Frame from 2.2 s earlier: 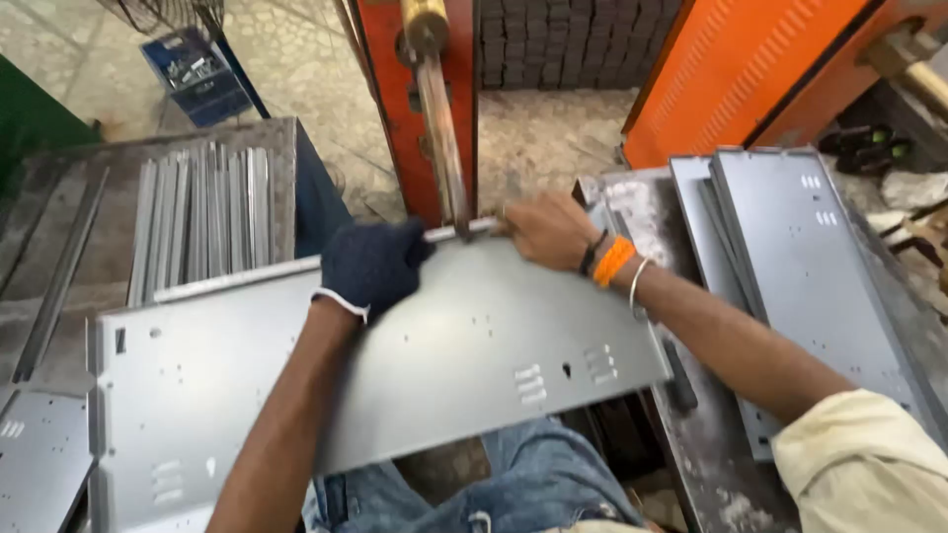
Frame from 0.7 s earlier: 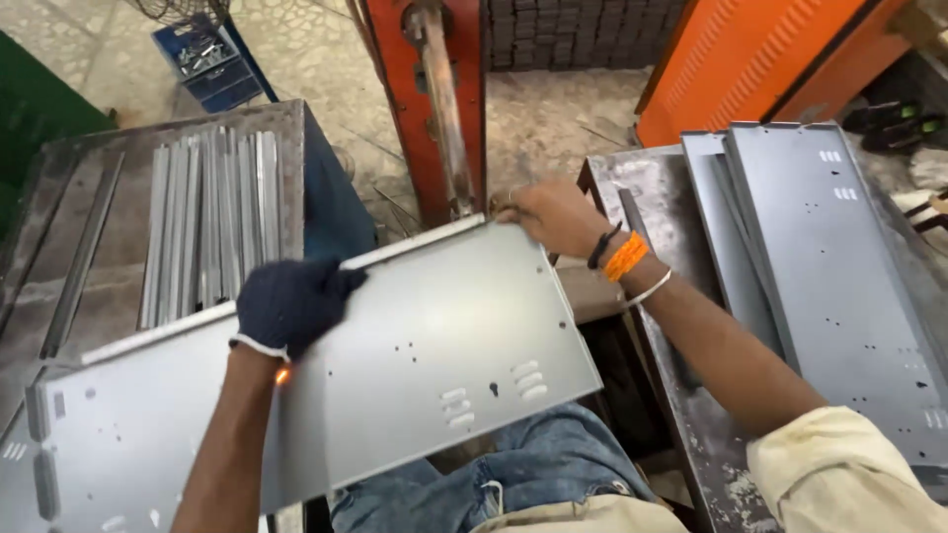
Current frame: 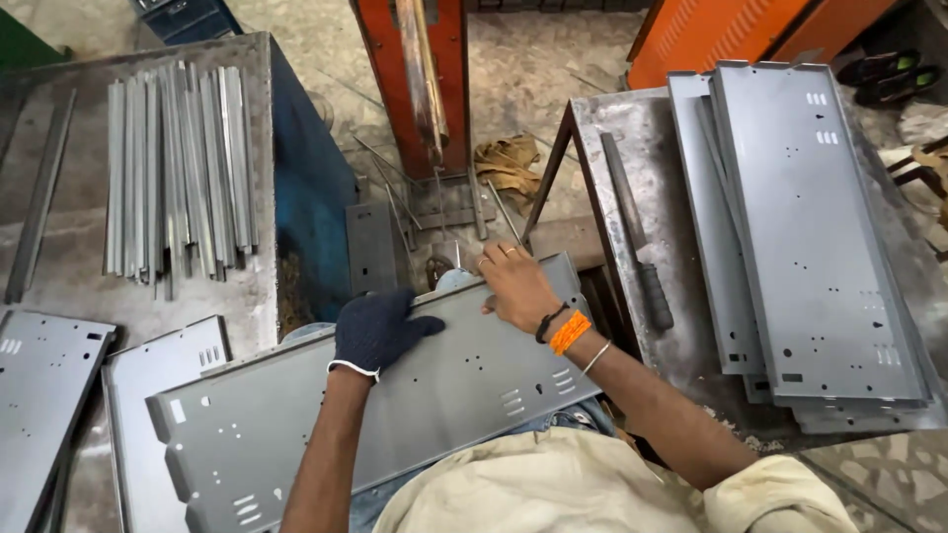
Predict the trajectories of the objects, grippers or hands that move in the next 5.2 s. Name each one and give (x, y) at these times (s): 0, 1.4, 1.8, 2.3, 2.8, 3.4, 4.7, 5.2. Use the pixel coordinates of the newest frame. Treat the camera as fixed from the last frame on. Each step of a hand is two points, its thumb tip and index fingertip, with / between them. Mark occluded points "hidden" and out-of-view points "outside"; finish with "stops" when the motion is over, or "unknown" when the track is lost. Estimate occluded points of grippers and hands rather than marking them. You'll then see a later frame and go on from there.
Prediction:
grey vented sheet metal panel: (378, 400) (225, 476) outside (166, 413) stops
grey vented sheet metal panel: (807, 234) (807, 234) (807, 234) (807, 234) (807, 234) (907, 153) (424, 207) (437, 195)
long metal guide bar: (393, 312) (486, 276) (320, 343) (535, 282) (762, 285) (689, 203) (613, 156) (497, 115)
left hand: (441, 324)/(408, 314) (150, 439)/(157, 430) (81, 460)/(61, 451) (527, 285)/(537, 283) (654, 271)/(661, 267) (724, 292)/(709, 276) (325, 307)/(305, 272) (270, 237)/(217, 157)
right hand: (484, 313)/(479, 274) (537, 301)/(544, 306) (379, 350)/(397, 340) (540, 313)/(563, 300) (724, 261)/(755, 257) (685, 223)/(692, 224) (624, 166)/(616, 175) (494, 122)/(497, 116)

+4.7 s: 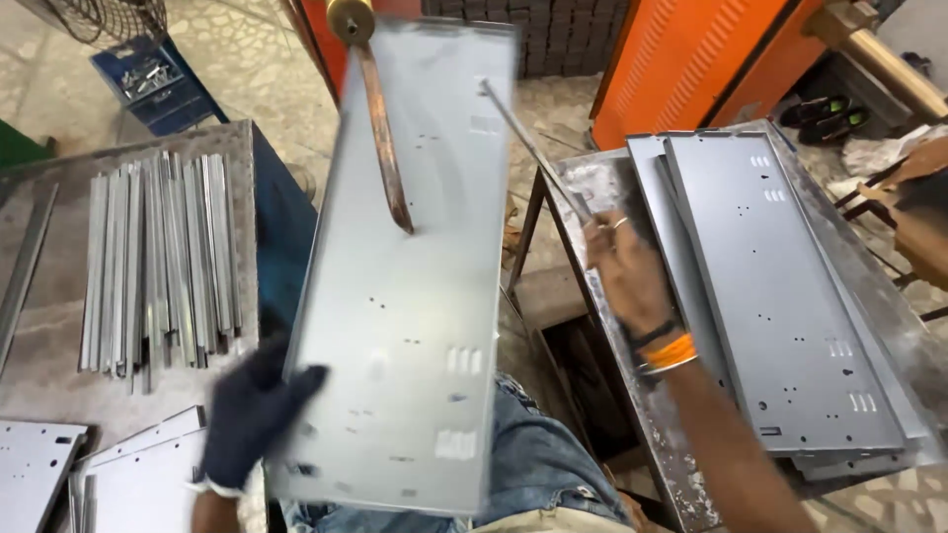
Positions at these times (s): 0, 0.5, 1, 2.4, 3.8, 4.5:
grey vented sheet metal panel: (407, 274) (435, 259) (443, 263) (467, 259) (439, 256) (435, 255)
long metal guide bar: (581, 215) (472, 185) (399, 166) (431, 153) (422, 156) (403, 159)
left hand: (316, 375)/(296, 342) (262, 311)/(214, 239) (222, 253)/(229, 246) (250, 353)/(250, 358) (276, 228)/(260, 216) (204, 213)/(206, 202)
right hand: (592, 224)/(587, 231) (470, 191)/(472, 186) (430, 156)/(436, 149) (458, 166)/(471, 164) (428, 150)/(440, 150) (444, 158)/(441, 149)

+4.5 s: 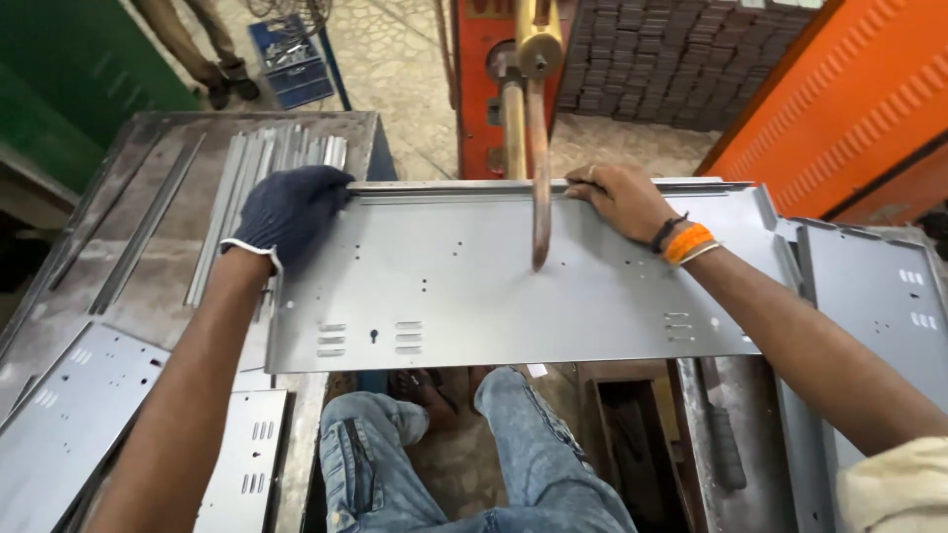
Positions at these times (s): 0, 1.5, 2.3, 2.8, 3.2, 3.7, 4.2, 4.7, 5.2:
grey vented sheet metal panel: (526, 278) (523, 271) (534, 284) (535, 334) (542, 361) (611, 349) (631, 343) (705, 340) (650, 340)
long metal guide bar: (533, 182) (528, 181) (536, 186) (548, 229) (553, 253) (615, 249) (639, 242) (698, 234) (649, 239)
thin grey metal strip: (533, 194) (530, 191) (536, 196) (547, 237) (552, 262) (614, 258) (638, 251) (696, 243) (648, 248)
left hand: (343, 193)/(345, 183) (343, 197)/(352, 180) (365, 203)/(358, 200) (360, 252)/(359, 238) (367, 278)/(358, 271) (432, 266)/(424, 260) (453, 251)/(445, 250) (480, 200)/(495, 172) (472, 249)/(470, 240)
right hand: (572, 189)/(569, 179) (566, 186)/(574, 179) (565, 188)/(577, 182) (569, 236)/(605, 241) (576, 259)/(599, 263) (620, 263)/(658, 251) (638, 256)/(694, 261) (692, 247)/(740, 250) (648, 251)/(687, 245)

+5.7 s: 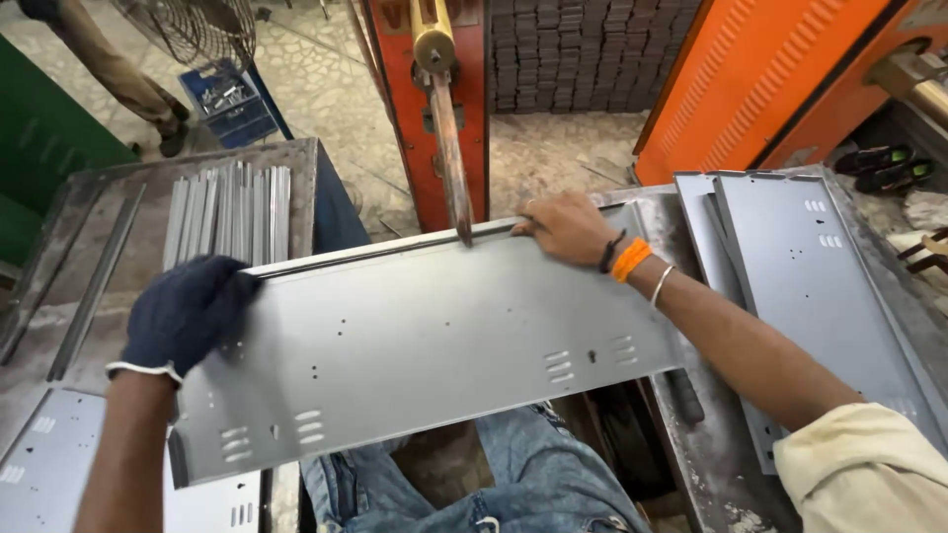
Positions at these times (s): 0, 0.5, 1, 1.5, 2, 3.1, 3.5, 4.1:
grey vented sheet metal panel: (430, 341) (388, 353) (378, 355) (313, 386) (303, 385) (392, 481) (393, 477) (322, 529)
long metal guide bar: (430, 238) (384, 254) (375, 255) (308, 282) (293, 285) (400, 396) (413, 392) (549, 383)
thin grey metal strip: (430, 246) (384, 263) (375, 263) (308, 291) (293, 294) hidden hidden hidden
left hand: (254, 281)/(243, 276) (428, 250)/(416, 250) (438, 250)/(413, 252) (361, 275)/(337, 281) (358, 278)/(332, 282) (408, 422)/(392, 389) (411, 421)/(396, 389) (319, 426)/(310, 435)
right hand: (517, 226)/(526, 224) (483, 236)/(506, 240) (486, 237)/(497, 231) (520, 238)/(509, 231) (517, 226)/(505, 207) (500, 374)/(512, 336) (418, 408)/(428, 384) (572, 400)/(574, 401)

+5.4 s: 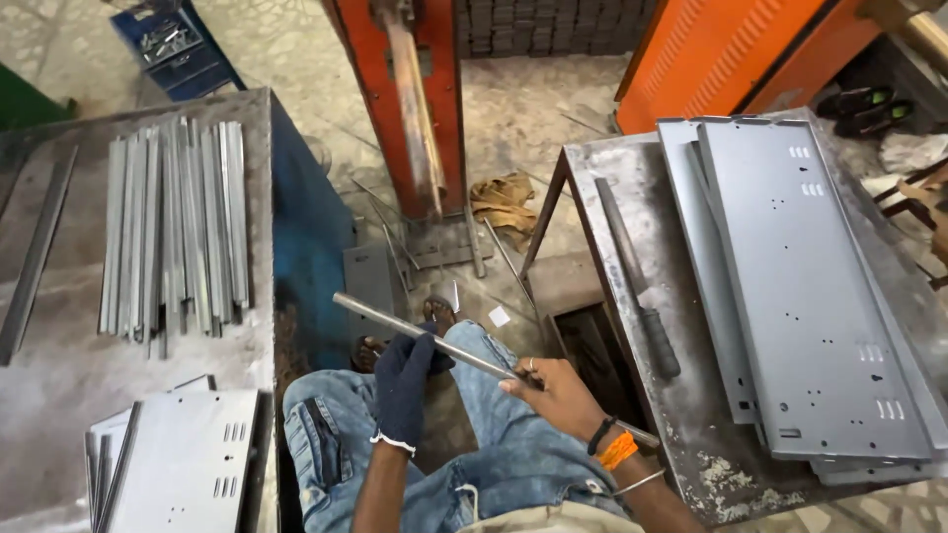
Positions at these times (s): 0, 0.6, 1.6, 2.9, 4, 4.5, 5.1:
grey vented sheet metal panel: (807, 289) (807, 289) (807, 289) (652, 291) (425, 247) (470, 253) (474, 256)
long metal guide bar: (496, 370) (518, 334) (762, 331) (773, 279) (576, 178) (454, 148) (474, 154)
left hand: (423, 341)/(434, 331) (457, 297)/(467, 295) (656, 348)/(664, 347) (618, 316)/(628, 293) (298, 286)/(251, 203) (273, 213)/(277, 196) (159, 268)/(155, 267)
right hand: (503, 387)/(519, 392) (529, 353)/(541, 359) (762, 329)/(764, 318) (766, 291)/(749, 304) (587, 183)/(595, 166) (473, 161)/(487, 128) (481, 166)/(502, 162)

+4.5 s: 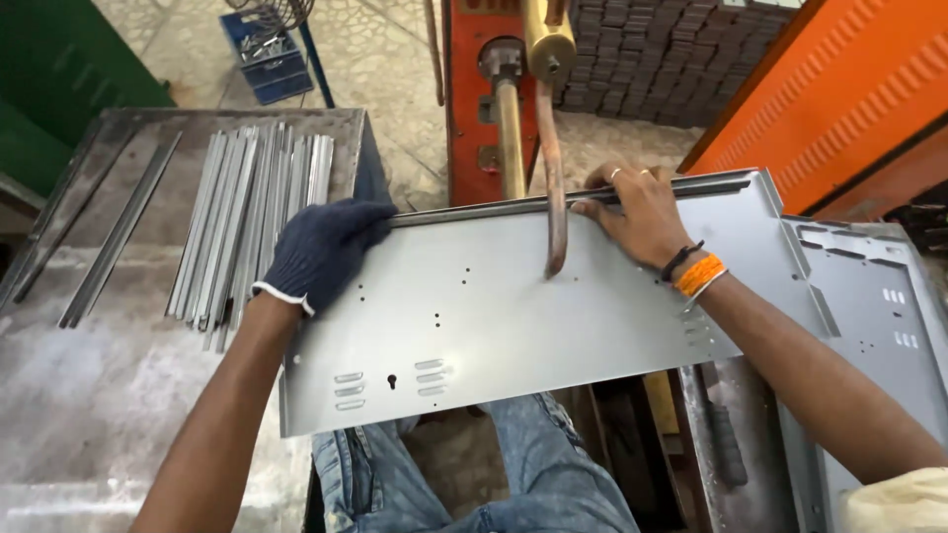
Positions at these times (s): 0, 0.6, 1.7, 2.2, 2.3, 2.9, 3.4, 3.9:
grey vented sheet metal panel: (541, 296) (524, 293) (516, 283) (523, 293) (524, 296) (541, 293) (532, 293) (528, 302)
thin grey metal strip: hidden hidden hidden (267, 312) (263, 320) (287, 310) (313, 299) (512, 282)
left hand: (383, 229)/(388, 214) (251, 257)/(245, 255) (288, 309)/(281, 312) (227, 380)/(240, 383) (221, 394)/(236, 398) unknown
right hand: (575, 212)/(594, 182) (581, 218)/(598, 216) (580, 213)/(587, 205) (578, 216)/(589, 208) (579, 217)/(590, 208) (580, 212)/(585, 206) (572, 202)/(578, 198) (569, 205)/(574, 203)

